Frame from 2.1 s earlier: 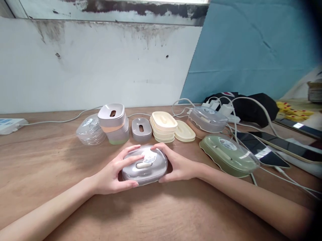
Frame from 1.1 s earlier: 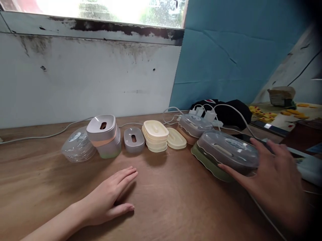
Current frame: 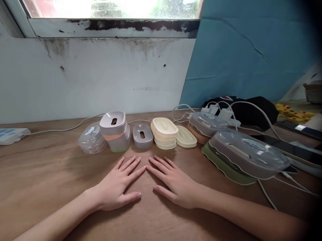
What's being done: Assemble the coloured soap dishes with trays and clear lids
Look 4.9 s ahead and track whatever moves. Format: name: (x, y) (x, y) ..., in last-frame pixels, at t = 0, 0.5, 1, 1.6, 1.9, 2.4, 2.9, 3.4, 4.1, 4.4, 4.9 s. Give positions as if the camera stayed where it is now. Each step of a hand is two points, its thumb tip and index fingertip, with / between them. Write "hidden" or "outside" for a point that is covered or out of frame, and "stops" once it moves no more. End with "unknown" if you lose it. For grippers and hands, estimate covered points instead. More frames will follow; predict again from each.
cream oval tray: (186, 137) (186, 137) (186, 137) (182, 129) (181, 118) (140, 172) (144, 176) stops

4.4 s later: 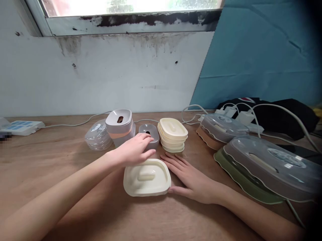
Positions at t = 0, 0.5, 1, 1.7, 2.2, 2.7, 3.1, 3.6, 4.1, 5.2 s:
cream oval tray: (147, 177) (147, 177) (147, 177) (147, 177) (147, 177) (151, 188) (149, 191) (147, 175) stops
grey slotted soap dish: (149, 133) (148, 133) (143, 150) (130, 146) (145, 169) (147, 170) (148, 173) (148, 177) stops
clear lid with sticker: (98, 132) (98, 132) (98, 132) (98, 132) (98, 132) (98, 132) (98, 132) (98, 132) (99, 130) (136, 162)
left hand: (153, 152)/(152, 141) (153, 143)/(152, 138) (137, 172)/(144, 154) (123, 173)/(131, 159) (131, 188)/(145, 175) (133, 192)/(143, 175) (132, 193)/(143, 172) (135, 201)/(143, 166) (104, 134)/(91, 127) (130, 186)/(130, 151)
right hand: (167, 193)/(159, 161) (168, 193)/(160, 162) (168, 189)/(162, 156) (168, 187)/(159, 160) (168, 187)/(161, 153) (170, 184)/(161, 161) (170, 189)/(163, 167) (168, 191)/(164, 172) (167, 189)/(165, 173) (168, 195)/(161, 156)

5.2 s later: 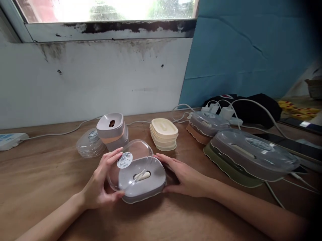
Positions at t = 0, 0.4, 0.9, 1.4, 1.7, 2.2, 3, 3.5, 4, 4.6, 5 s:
cream oval tray: (142, 176) (142, 177) (141, 177) (142, 177) (142, 178) (147, 182) hidden hidden hidden hidden hidden
grey slotted soap dish: (142, 179) (142, 180) (142, 180) (142, 180) (141, 180) (146, 184) (191, 117) (184, 131) (185, 134) (185, 137) (185, 137)
clear lid with sticker: (130, 165) (138, 167) (141, 174) (141, 174) (141, 175) (146, 178) (191, 112) (184, 127) (185, 129) (185, 132) (185, 132)
left hand: (125, 190)/(123, 154) (126, 188)/(130, 161) (127, 196)/(136, 172) (128, 194)/(136, 173) (129, 200)/(136, 175) (132, 206)/(138, 177) (129, 180)/(132, 157) (129, 184)/(134, 161) (131, 188)/(140, 170) (137, 201)/(144, 174) unknown
right hand: (164, 194)/(154, 156) (164, 193)/(157, 149) (164, 195)/(153, 159) (164, 193)/(153, 160) (163, 192)/(153, 161) (166, 203)/(150, 160) (184, 124)/(203, 109) (180, 137)/(189, 127) (184, 143)/(183, 135) (159, 205)/(143, 183) unknown

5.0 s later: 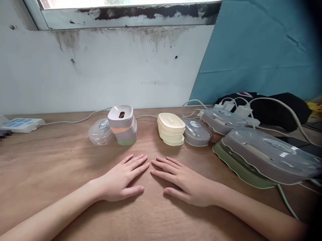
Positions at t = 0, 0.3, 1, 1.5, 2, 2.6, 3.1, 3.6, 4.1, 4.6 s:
cream oval tray: (171, 121) (171, 121) (170, 121) (155, 168) (152, 167) (152, 169) stops
grey slotted soap dish: (121, 116) (121, 116) (121, 116) (121, 116) (121, 116) (121, 116) (122, 116) (121, 116) (140, 139) (145, 154)

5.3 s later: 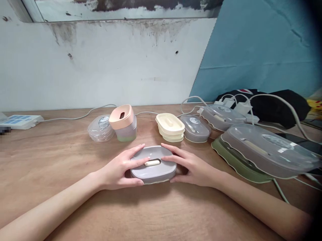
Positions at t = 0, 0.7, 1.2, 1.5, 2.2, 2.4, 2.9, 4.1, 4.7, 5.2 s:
grey slotted soap dish: (153, 165) (151, 165) (151, 165) (151, 165) (151, 165) (151, 165) (150, 167) (151, 167) (200, 111) (200, 117)
clear lid with sticker: (101, 125) (102, 125) (99, 124) (101, 124) (112, 125) (148, 157) (150, 161) (151, 162) (201, 104) (201, 111)
left hand: (141, 184)/(150, 157) (108, 128)/(97, 118) (104, 126)/(94, 119) (106, 128)/(98, 118) (117, 143)/(109, 121) (140, 178)/(144, 150) (140, 182)/(150, 157) (140, 179)/(150, 154) (137, 164)/(142, 143) (136, 163)/(144, 148)
right hand: (171, 183)/(160, 158) (171, 184)/(158, 158) (171, 182)/(159, 158) (171, 182)/(159, 158) (171, 179)/(160, 150) (171, 179)/(165, 140) (170, 179)/(166, 140) (170, 181)/(162, 151) (194, 123)/(215, 107) (184, 120)/(202, 109)

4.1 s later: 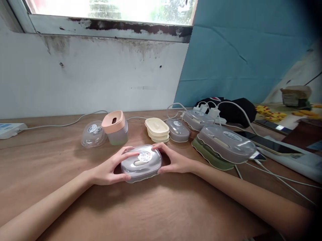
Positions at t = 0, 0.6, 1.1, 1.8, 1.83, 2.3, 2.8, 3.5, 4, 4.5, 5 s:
grey slotted soap dish: (141, 165) (179, 115) (180, 120) (180, 122) stops
clear lid with sticker: (141, 159) (180, 109) (181, 115) (180, 117) stops
cream oval tray: (157, 126) (157, 126) (157, 126) (157, 126) (157, 126) (157, 126) (155, 126) (141, 159) stops
left hand: (132, 175)/(140, 153) (129, 163)/(133, 144) (128, 163)/(136, 149) (132, 177)/(141, 157) (131, 177)/(141, 157) unknown
right hand: (158, 175)/(151, 150) (175, 125)/(190, 112) (168, 123)/(182, 114) unknown

